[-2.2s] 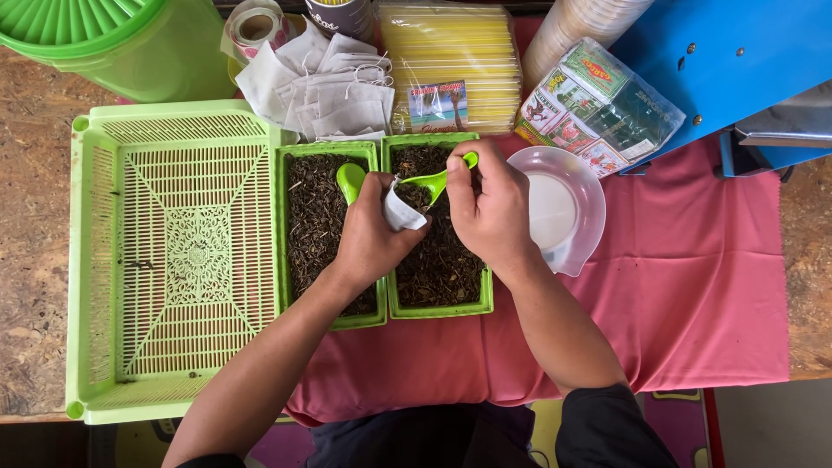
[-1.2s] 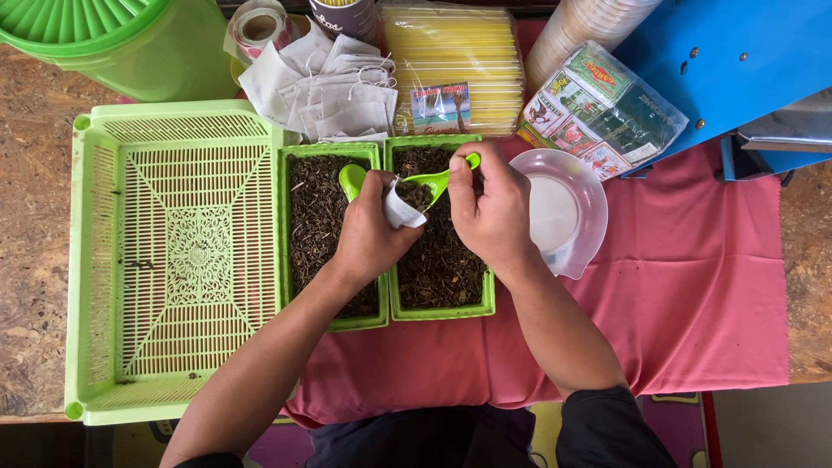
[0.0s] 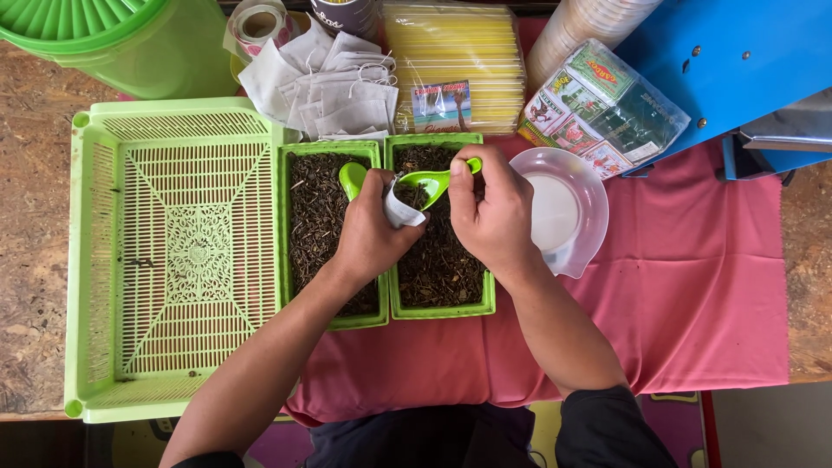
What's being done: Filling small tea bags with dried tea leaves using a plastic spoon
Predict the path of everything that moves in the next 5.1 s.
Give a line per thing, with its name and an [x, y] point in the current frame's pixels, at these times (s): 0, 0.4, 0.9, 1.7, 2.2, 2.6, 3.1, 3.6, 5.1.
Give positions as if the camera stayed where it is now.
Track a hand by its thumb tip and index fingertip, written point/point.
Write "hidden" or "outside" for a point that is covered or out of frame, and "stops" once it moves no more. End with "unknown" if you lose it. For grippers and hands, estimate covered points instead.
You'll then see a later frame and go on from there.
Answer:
green plastic spoon: [438, 181] [434, 184] [424, 191] [463, 158] [461, 154] [429, 146] [441, 154] [439, 160] [456, 169]
white drawstring tea bag: [402, 209] [400, 210] [396, 208] [400, 206] [394, 203] [386, 199] stops
left hand: [423, 221]/[395, 185] [423, 219]/[393, 184] [421, 218]/[390, 182] [422, 227]/[396, 182] [403, 214]/[391, 191] [399, 208]/[381, 187] [402, 209]/[376, 184] stops
right hand: [464, 160]/[455, 166] [460, 166]/[451, 171] [439, 197]/[432, 192] [480, 142]/[477, 138] [469, 148]/[462, 143] [439, 166]/[425, 152] [455, 173]/[440, 149] [449, 167]/[438, 154] [465, 146]/[458, 153]

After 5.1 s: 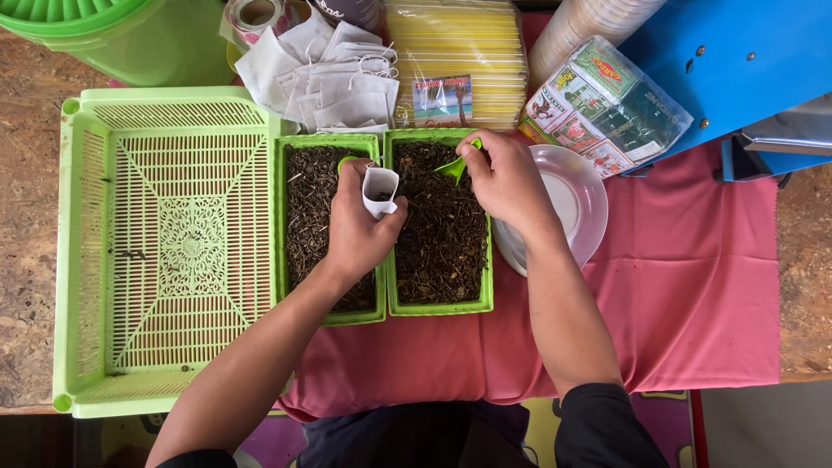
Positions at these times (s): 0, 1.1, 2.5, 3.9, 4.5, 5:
green plastic spoon: [456, 165] [468, 163] [480, 147] [466, 166] stops
right hand: [466, 142]/[459, 149] [485, 139]/[472, 149] [507, 123]/[491, 129] [484, 137]/[472, 145] [476, 141]/[467, 157] [485, 138]/[473, 151]

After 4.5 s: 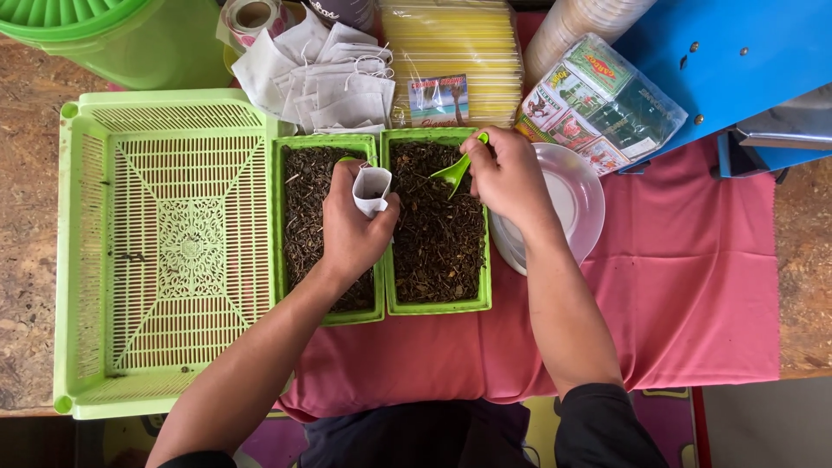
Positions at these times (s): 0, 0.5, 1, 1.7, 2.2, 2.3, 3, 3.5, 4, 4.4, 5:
green plastic spoon: [456, 170] [462, 170] [474, 157] [478, 158] [480, 154] [477, 155] [452, 155] [433, 162] [439, 161] [435, 164] [428, 177]
white drawstring tea bag: [372, 190] [371, 190] [374, 190] [383, 198] [385, 199] [380, 195] [385, 194] [388, 204] [396, 202] [394, 205] [391, 208]
left hand: [393, 199]/[370, 175] [394, 198]/[370, 172] [394, 199]/[371, 173] [405, 212]/[385, 184] [410, 216]/[380, 186] [405, 212]/[375, 181] [407, 209]/[375, 172] [412, 215]/[379, 176] [423, 215]/[390, 169] [420, 220]/[391, 172] [416, 214]/[389, 188]
right hand: [472, 141]/[462, 156] [480, 138]/[469, 151] [510, 122]/[491, 130] [512, 122]/[493, 130] [515, 119]/[497, 128] [510, 119]/[494, 128] [485, 116]/[468, 127] [462, 127]/[446, 138] [472, 126]/[454, 138] [468, 129]/[450, 141] [451, 142]/[436, 154]

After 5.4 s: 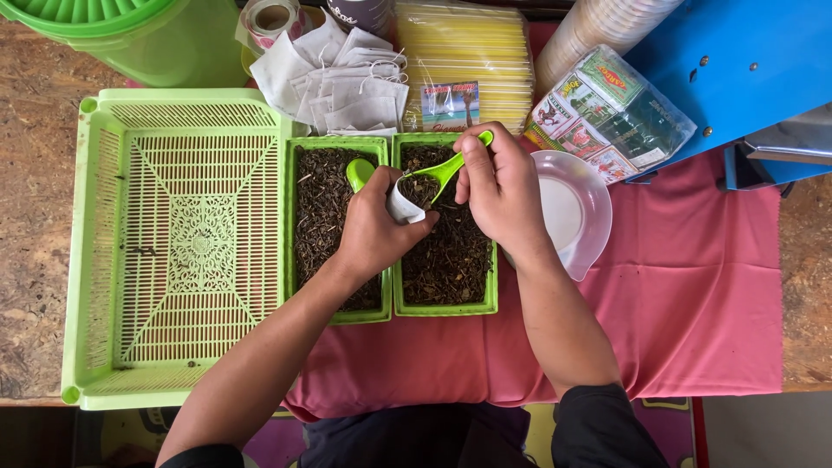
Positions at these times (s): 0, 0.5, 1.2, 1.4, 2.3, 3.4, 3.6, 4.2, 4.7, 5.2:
right hand: [473, 138]/[455, 150] [469, 143]/[454, 151] [467, 146]/[450, 155] [467, 148]/[452, 156] [460, 151]/[445, 159] [470, 149]/[453, 158] [471, 147]/[455, 154] [465, 152]/[451, 159] [471, 151]/[454, 158] [473, 147]/[458, 152]

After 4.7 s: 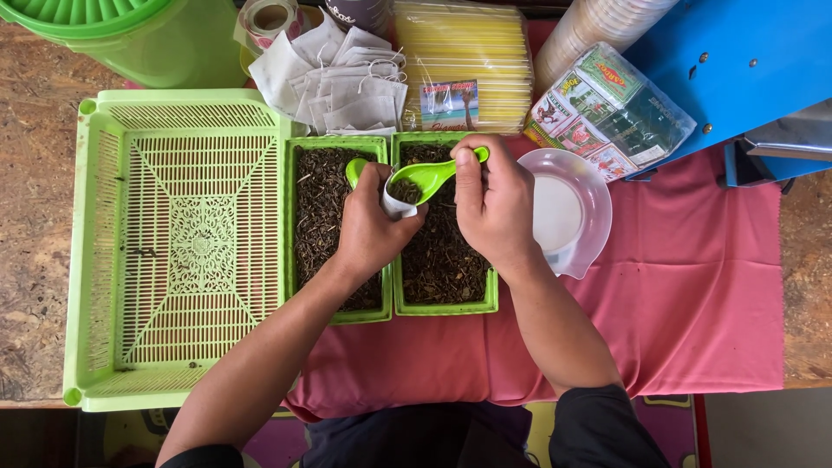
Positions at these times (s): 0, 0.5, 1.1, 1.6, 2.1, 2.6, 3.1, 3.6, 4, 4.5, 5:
green plastic spoon: [435, 174] [438, 172] [441, 173] [441, 172] [478, 142] [466, 157] [466, 147] stops
white drawstring tea bag: [398, 204] [398, 202] [398, 200] [396, 201] [400, 198] [398, 198] [400, 197] [399, 199] [424, 189] [441, 192] [440, 194]
left hand: [422, 211]/[395, 182] [421, 210]/[395, 183] [420, 210]/[394, 183] [421, 212]/[395, 183] [425, 211]/[396, 183] [424, 210]/[394, 183] [426, 211]/[395, 184] [422, 215]/[393, 183] [447, 243]/[430, 188] [447, 222]/[439, 219] [446, 207]/[440, 204]
right hand: [471, 150]/[454, 157] [473, 146]/[458, 152] [477, 147]/[462, 155] [474, 151]/[460, 153] [501, 126]/[492, 125] [483, 140]/[495, 112] [479, 143]/[501, 104] [413, 212]/[406, 204] [448, 188]/[435, 184] [472, 181]/[475, 145] [449, 202]/[448, 182]

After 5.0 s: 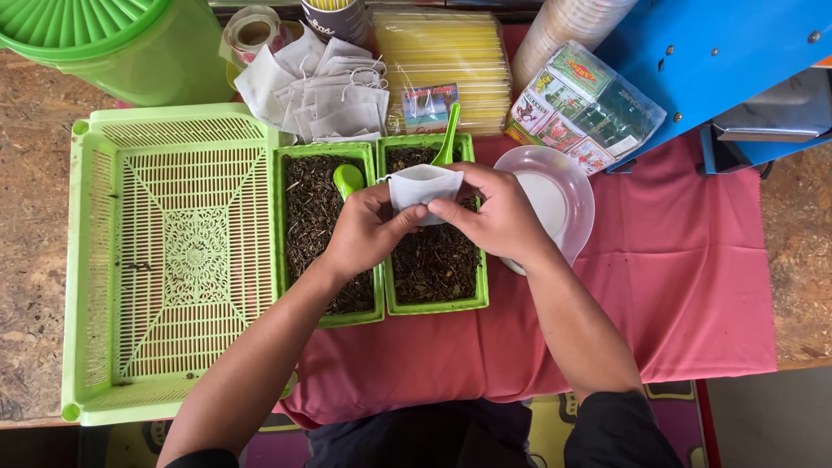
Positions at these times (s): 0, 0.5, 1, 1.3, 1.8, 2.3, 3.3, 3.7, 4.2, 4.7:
white drawstring tea bag: [424, 192] [434, 190] [465, 194] [480, 192] [482, 199] [475, 204] [496, 204] [542, 208] [549, 199] [550, 197]
left hand: [431, 205]/[425, 202] [428, 219]/[424, 208] [459, 214]/[455, 203] [475, 211]/[467, 205] [482, 218]/[473, 200] [470, 209]/[466, 211] [493, 218]/[483, 201] [535, 228]/[525, 208] [535, 222]/[518, 211] [535, 218]/[520, 208]
right hand: [432, 199]/[430, 180] [447, 189]/[446, 158] [479, 189]/[483, 182] [489, 187]/[498, 185] [489, 196]/[494, 197] [483, 198]/[490, 202] [534, 217]/[534, 203] [594, 230]/[597, 218] [565, 280]/[562, 269] [546, 284]/[539, 272]

